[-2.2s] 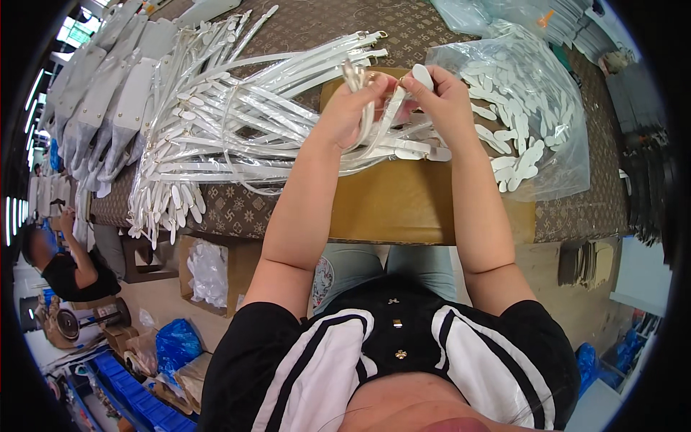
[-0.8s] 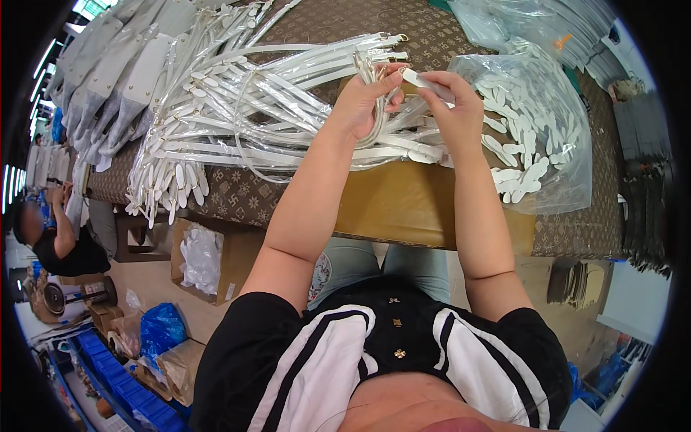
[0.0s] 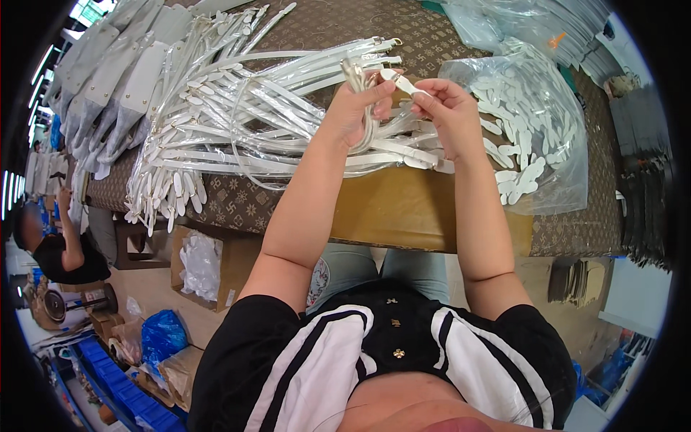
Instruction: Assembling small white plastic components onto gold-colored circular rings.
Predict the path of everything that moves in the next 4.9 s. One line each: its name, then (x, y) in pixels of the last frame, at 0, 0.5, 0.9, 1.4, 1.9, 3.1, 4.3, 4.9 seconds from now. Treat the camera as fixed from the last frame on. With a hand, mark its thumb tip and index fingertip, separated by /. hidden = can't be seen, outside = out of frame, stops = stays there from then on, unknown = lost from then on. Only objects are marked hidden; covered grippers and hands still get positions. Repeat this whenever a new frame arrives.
small white plastic tab: (398, 81) (406, 91) (424, 106) hidden hidden hidden hidden hidden
small white plastic tab: hidden hidden (461, 103) (432, 87) (446, 85) (408, 85) (398, 84) (424, 103)
left hand: (395, 86)/(394, 82) (401, 91)/(401, 91) (369, 68)/(392, 73) (383, 72)/(399, 82) (402, 90)/(409, 95) (391, 79)/(393, 77) (388, 82)/(397, 75) (380, 71)/(387, 69)
right hand: (416, 94)/(416, 86) (445, 97)/(446, 101) (462, 111)/(469, 110) (434, 93)/(431, 81) (430, 88)/(425, 83) (411, 96)/(413, 83) (411, 96)/(407, 88) (452, 97)/(454, 94)

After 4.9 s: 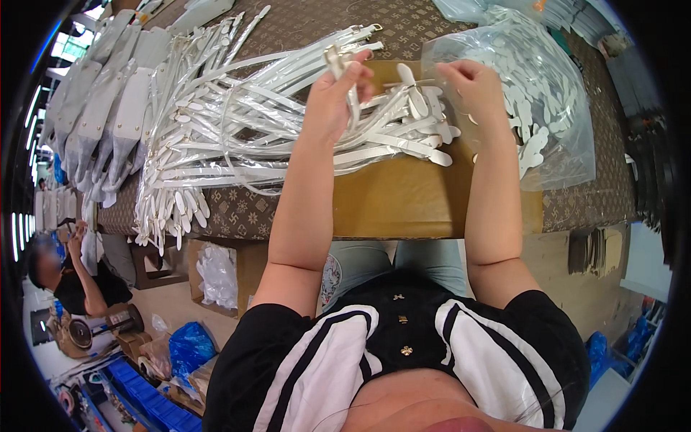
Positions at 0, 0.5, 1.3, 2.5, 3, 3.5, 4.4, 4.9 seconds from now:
small white plastic tab: hidden (467, 92) (409, 58) (383, 74) (401, 75) hidden hidden hidden
small white plastic tab: hidden hidden hidden hidden (422, 59) (395, 79) (372, 72) (408, 86)
left hand: (357, 60)/(367, 56) (357, 59)/(369, 57) (370, 67)/(373, 75) (363, 65)/(375, 64) (375, 69)/(382, 67) (375, 73)/(380, 69) (370, 75)/(377, 64) (372, 65)/(385, 65)
right hand: (439, 76)/(442, 72) (473, 103)/(476, 95) (413, 70)/(406, 51) (398, 81)/(395, 66) (424, 57)/(420, 45) (390, 84)/(391, 72) (394, 83)/(394, 75) (481, 88)/(485, 84)

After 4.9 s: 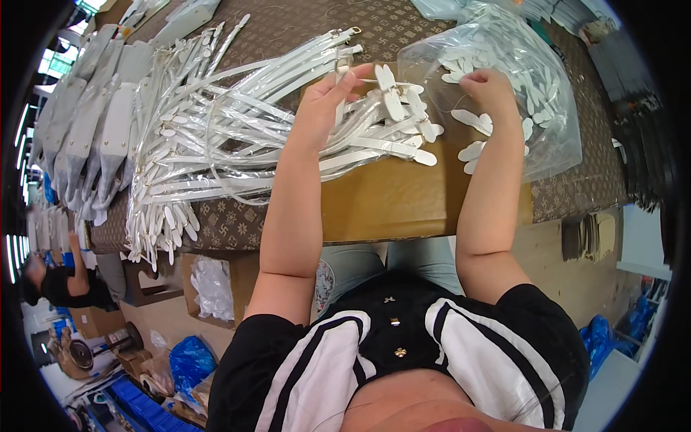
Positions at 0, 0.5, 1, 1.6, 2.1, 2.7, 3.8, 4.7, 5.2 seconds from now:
small white plastic tab: hidden hidden (468, 95) (480, 76) (404, 71) (372, 71) (385, 71) (368, 77) (359, 79)
left hand: (353, 70)/(366, 69) (331, 60)/(357, 65) (346, 75)/(356, 69) (339, 64)/(356, 76) (339, 65)/(361, 70) (340, 63)/(369, 68) (351, 69)/(373, 74) (369, 85)/(375, 75) (360, 86)/(366, 74)
right hand: (463, 86)/(467, 81) (475, 126)/(478, 115) (472, 95)/(476, 91) (489, 56)/(487, 53) (406, 70)/(393, 54) (389, 80)/(375, 66) (391, 79)/(388, 52) (382, 86)/(378, 76) (381, 85)/(379, 78)

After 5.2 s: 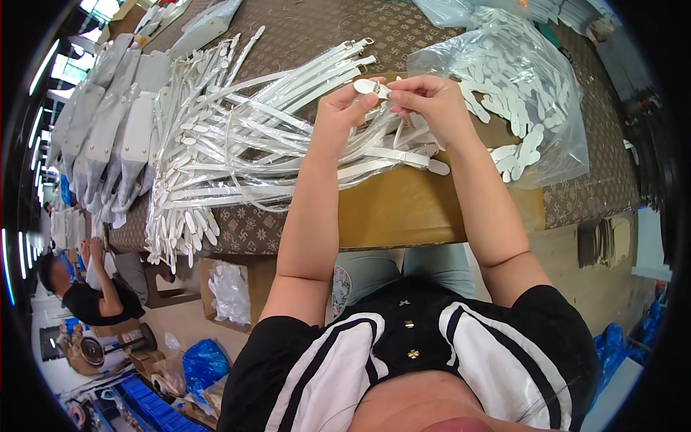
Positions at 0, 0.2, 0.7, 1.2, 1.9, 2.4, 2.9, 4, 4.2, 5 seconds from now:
bundle of white straps with end tabs: (286, 153) (287, 154) (291, 157) (301, 162) (303, 168) (116, 161) (97, 302) (156, 114) (162, 161) (162, 161)
bundle of white straps with gold rings: (289, 90) (289, 90) (289, 90) (289, 90) (289, 90) (289, 90) (289, 90) (289, 90) (289, 90) (241, 126)
small white plastic tab: (374, 89) (372, 91) (406, 90) (406, 90) hidden hidden hidden hidden hidden hidden
left hand: (374, 96)/(380, 84) (380, 100)/(385, 89) (399, 135)/(394, 103) (362, 160)/(364, 113) (333, 84)/(332, 62) unknown
right hand: (395, 94)/(393, 88) (394, 93)/(394, 87) (444, 53)/(440, 59) (444, 48)/(437, 53) (442, 49)/(434, 54) (436, 54)/(430, 61) (437, 59)/(433, 66) (431, 87)/(426, 92) (427, 87)/(422, 92) (413, 66)/(409, 72)

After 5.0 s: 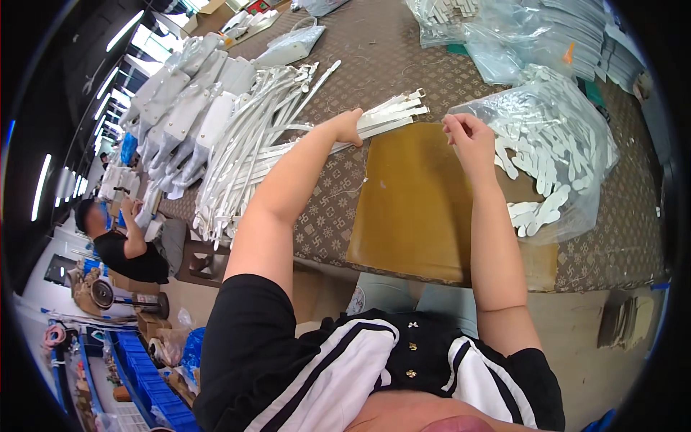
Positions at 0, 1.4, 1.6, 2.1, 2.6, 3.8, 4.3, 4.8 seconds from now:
bundle of white straps with gold rings: (302, 146) (165, 153) (180, 121) (301, 171) (327, 179) (315, 183) (320, 193) (315, 192)
left hand: (360, 146)/(361, 120) (108, 30)/(110, 33) (272, 36)/(263, 32) (390, 164)/(386, 154) (409, 201)/(421, 146) (414, 204)/(433, 137) (412, 212)/(422, 181) (416, 194)/(421, 176)
right hand: (449, 119)/(446, 124) (452, 113)/(448, 117) (463, 104)/(455, 104) (458, 111)/(451, 114) (449, 118)/(438, 123) (463, 157)/(462, 152) (466, 212)/(466, 202) (461, 213)/(463, 202)

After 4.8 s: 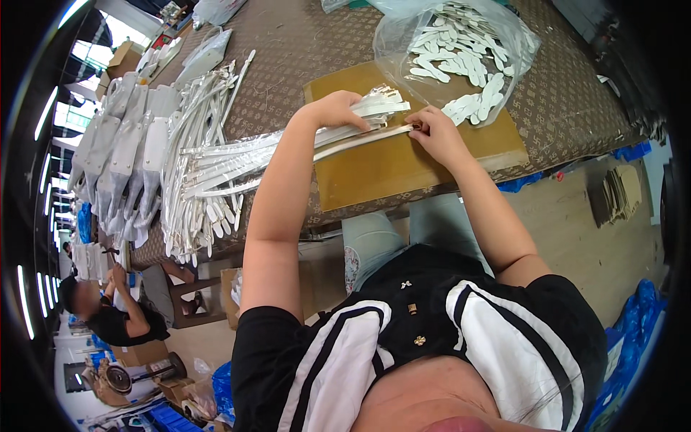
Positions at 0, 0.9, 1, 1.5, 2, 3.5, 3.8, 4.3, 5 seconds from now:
bundle of white straps with gold rings: (270, 151) (277, 143) (276, 143) (283, 141) (285, 140) (280, 143) (285, 143) (262, 153) (279, 144)
left hand: (365, 128)/(363, 114) (385, 117)/(380, 105) (387, 125)/(381, 102) (400, 131)/(401, 81) (398, 132)/(399, 89) (389, 120)/(384, 93) (397, 123)/(391, 104) (322, 68)/(331, 57) (335, 75)/(334, 61)
right hand: (413, 131)/(411, 120) (408, 113)/(413, 110) (411, 111)/(415, 108) (413, 112)/(415, 106) (420, 105)/(430, 75) (390, 106)/(402, 79) (444, 78)/(439, 70) (375, 82)/(372, 74) (357, 69)/(361, 67)

